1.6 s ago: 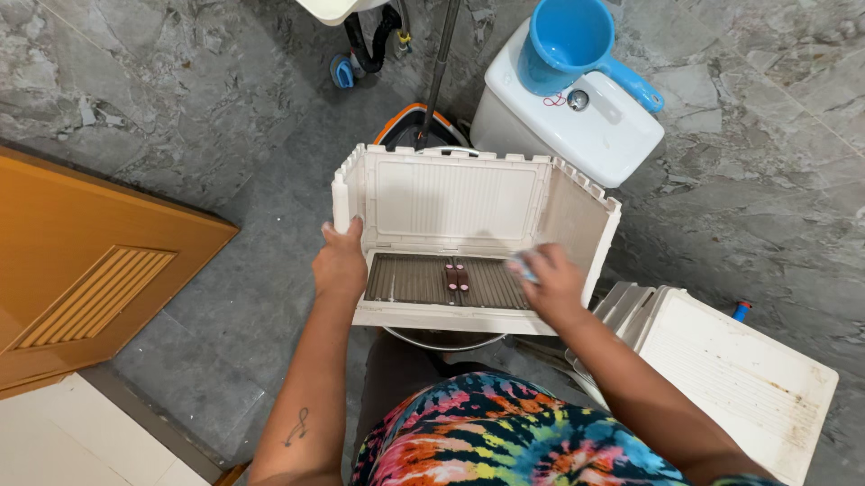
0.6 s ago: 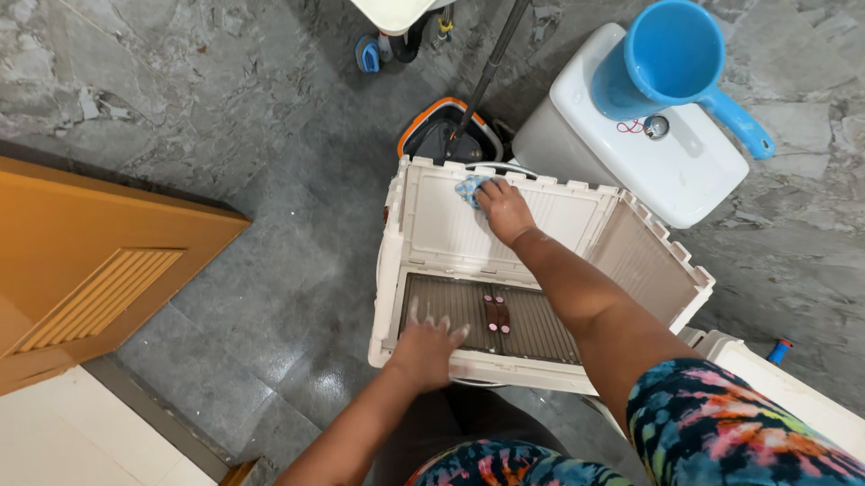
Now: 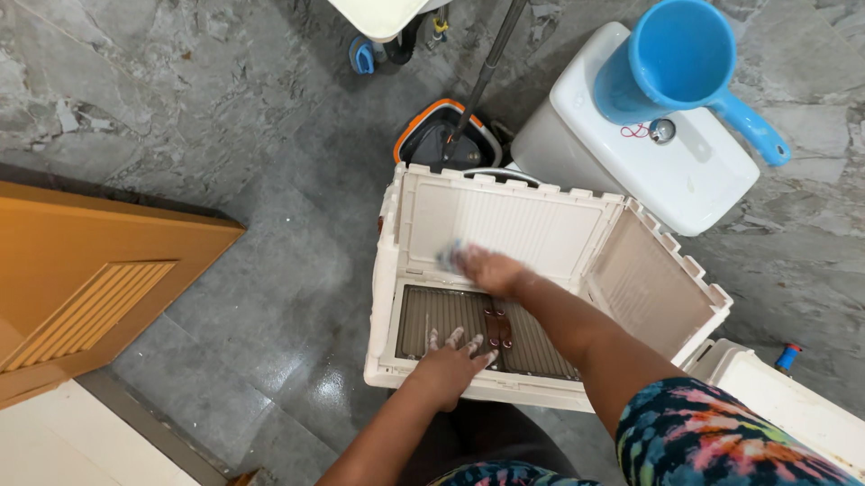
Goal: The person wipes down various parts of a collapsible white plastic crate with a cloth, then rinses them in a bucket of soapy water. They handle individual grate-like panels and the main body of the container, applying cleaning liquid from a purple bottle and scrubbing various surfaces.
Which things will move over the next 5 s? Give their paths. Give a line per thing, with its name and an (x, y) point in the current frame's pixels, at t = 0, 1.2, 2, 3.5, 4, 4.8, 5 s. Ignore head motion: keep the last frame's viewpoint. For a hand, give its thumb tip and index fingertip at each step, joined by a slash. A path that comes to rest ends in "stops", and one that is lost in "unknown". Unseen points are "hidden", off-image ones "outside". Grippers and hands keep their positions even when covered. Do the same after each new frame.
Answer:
white collapsible plastic crate: (527, 286) (526, 273) (534, 284) (516, 282) stops
blue and white cloth: (454, 257) (432, 269) (497, 281) (466, 278) (551, 281) (516, 270) (482, 273)
left hand: (446, 397)/(490, 353) (457, 385)/(500, 348) (451, 381)/(496, 348) stops
right hand: (471, 260)/(454, 243) (428, 256)/(419, 237) (513, 292)/(508, 291) (472, 286)/(468, 280) (552, 288)/(548, 281) (507, 281)/(527, 271) (487, 284)/(503, 271)

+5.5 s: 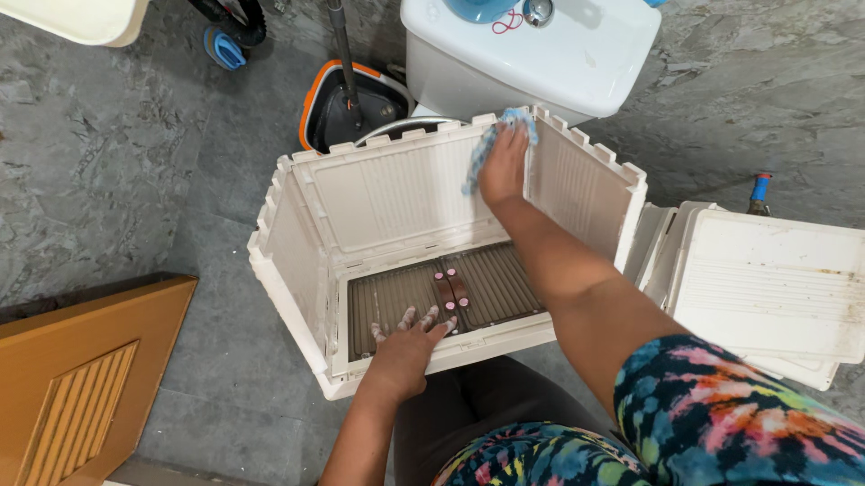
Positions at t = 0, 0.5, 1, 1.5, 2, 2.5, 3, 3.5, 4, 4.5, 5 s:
white collapsible plastic crate: (439, 250) (447, 251) (451, 246) (469, 251) (462, 246) (464, 246) (466, 251) stops
blue and white cloth: (497, 142) (505, 154) (415, 161) (488, 152) (404, 161) (376, 170) (424, 178) (400, 183) (395, 182) (365, 230) (471, 175)
right hand: (499, 166)/(502, 134) (497, 172)/(515, 145) (411, 178)/(431, 151) (486, 162)/(514, 138) (401, 180)/(424, 148) (368, 196)/(381, 159) (427, 199)/(444, 161) (404, 203)/(401, 160) (400, 199)/(392, 170) (389, 245)/(353, 224) (452, 197)/(481, 155)

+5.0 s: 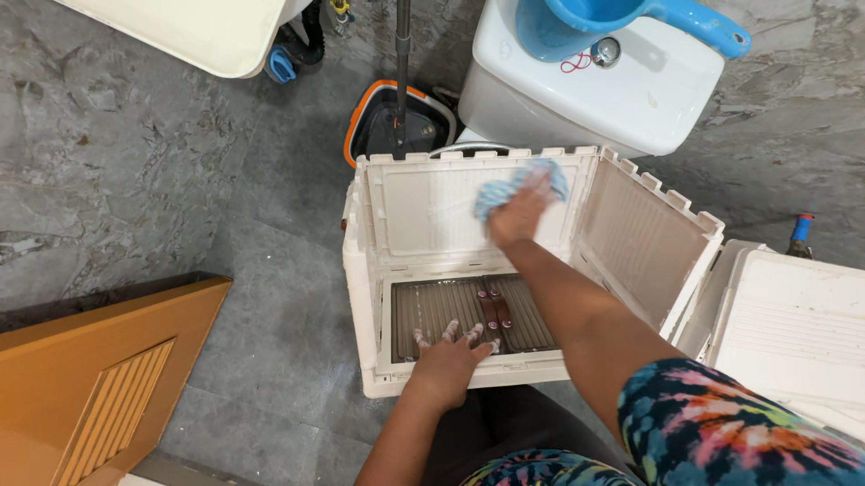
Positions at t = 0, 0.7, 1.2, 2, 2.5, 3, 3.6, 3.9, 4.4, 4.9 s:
white collapsible plastic crate: (511, 270) (509, 260) (505, 259) (503, 260) (500, 257) stops
blue and white cloth: (516, 189) (406, 328) (389, 313) (459, 306) (456, 319) (480, 297) (484, 295) (529, 305) (530, 311) (539, 246)
left hand: (455, 379)/(492, 346) (449, 362)/(464, 350) (445, 353)/(456, 358) (438, 367)/(441, 331) (435, 367)/(437, 348) (434, 365)/(442, 341) (437, 360)/(443, 339) (437, 368)/(444, 351) (441, 366)/(447, 345) (438, 364)/(447, 344)
right hand: (495, 209)/(528, 170) (435, 350)/(408, 341) (402, 337)/(379, 325) (473, 332)/(450, 315) (472, 340)/(455, 323) (483, 289)/(478, 283) (508, 311)/(487, 299) (562, 322)/(535, 311) (540, 324)/(510, 305) (533, 266)/(534, 256)

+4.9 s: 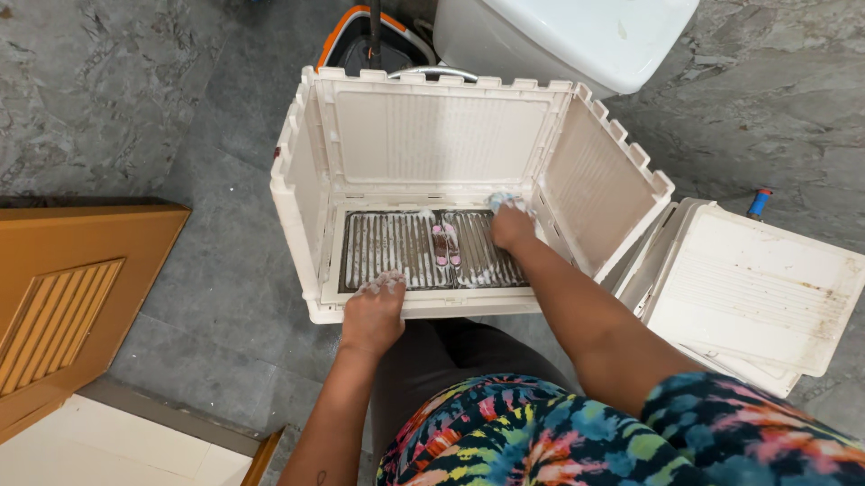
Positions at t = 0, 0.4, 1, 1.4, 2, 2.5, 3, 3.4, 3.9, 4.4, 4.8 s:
white collapsible plastic crate: (453, 198) (454, 200) (459, 198) (464, 199) (461, 202) (457, 212) (456, 208) (456, 209) (454, 219) (462, 219) (468, 212)
blue and white cloth: (507, 205) (458, 239) (429, 295) (539, 263) (468, 236) (459, 247) (561, 205) (562, 205) (577, 201) (576, 207) (368, 270)
left hand: (388, 301)/(398, 282) (391, 296)/(401, 279) (397, 301)/(407, 261) (398, 302)/(409, 271) (398, 302)/(413, 276) (398, 313)/(415, 282) (470, 292)/(452, 253) (442, 274)/(449, 239) (350, 246)/(325, 204) (324, 247)/(308, 210) (334, 245)/(311, 205)
right hand: (499, 224)/(501, 215) (484, 265)/(458, 243) (437, 317)/(424, 300) (524, 284)/(528, 269) (469, 243)/(476, 228) (450, 249)/(463, 242) (530, 209)/(531, 205) (538, 218)/(572, 199) (558, 217)/(567, 183) (552, 213)/(560, 191) (369, 260)/(364, 240)

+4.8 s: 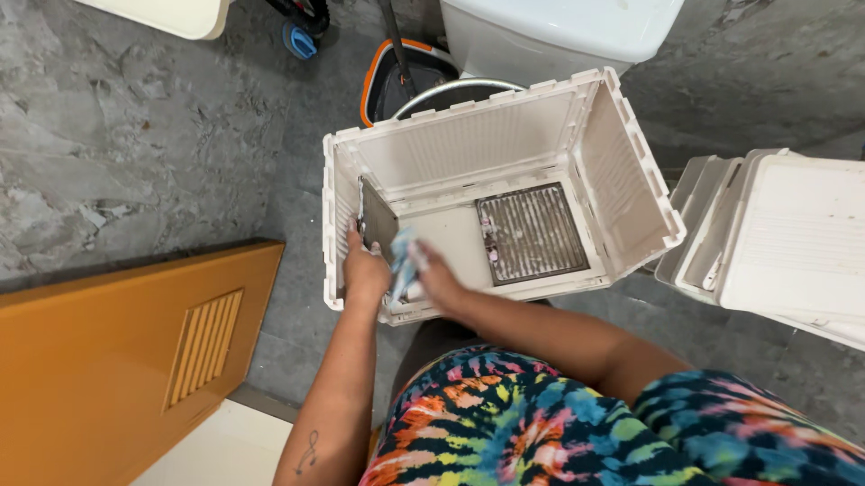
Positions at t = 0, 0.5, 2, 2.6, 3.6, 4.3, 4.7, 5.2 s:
white collapsible plastic crate: (489, 197) (497, 203) (502, 209) (491, 207) (485, 204) (481, 211) (479, 203) (472, 202)
blue and white cloth: (404, 263) (367, 201) (388, 245) (386, 245) (451, 249) (458, 242) (476, 222) (571, 178)
left hand: (375, 246)/(352, 217) (369, 243)/(350, 222) (383, 249)/(360, 217) (374, 245)/(351, 218) (426, 248)/(417, 218) (460, 274)/(452, 243) (481, 223)/(468, 219) (562, 176)/(561, 159)
right hand: (410, 257)/(405, 240) (371, 216)/(361, 204) (391, 246)/(369, 245) (386, 254)/(366, 252) (490, 243)/(484, 235) (594, 212)/(603, 173) (589, 203)/(600, 167) (578, 195)/(589, 172)

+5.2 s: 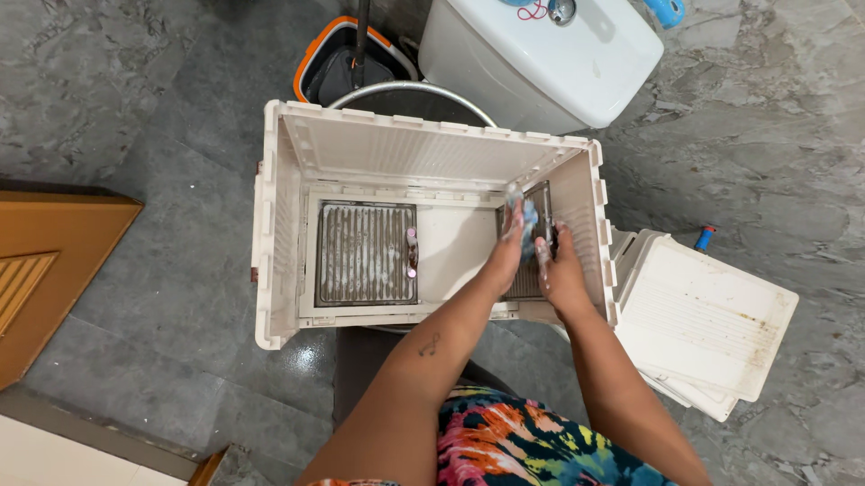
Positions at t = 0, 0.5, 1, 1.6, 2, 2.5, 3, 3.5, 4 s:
white collapsible plastic crate: (432, 223) (436, 233) (434, 234) (437, 231) (435, 226) (429, 233) (431, 247) stops
blue and white cloth: (526, 221) (504, 210) (519, 271) (537, 223) (506, 264) (429, 227) (419, 238) (432, 283) (445, 292)
left hand: (520, 218)/(517, 200) (506, 221)/(500, 212) (520, 287)/(521, 264) (537, 231)/(531, 207) (513, 277)/(503, 257) (419, 212)/(419, 196) (408, 232)/(404, 211) (425, 283)/(425, 257) (461, 279)/(448, 267)
right hand: (538, 240)/(550, 221) (536, 252)/(550, 227) (547, 245)/(558, 227) (549, 248)/(559, 229) (542, 247)/(551, 228) (545, 285)/(562, 262) (531, 299)/(555, 267) (502, 304)/(540, 276) (519, 295)/(562, 267)

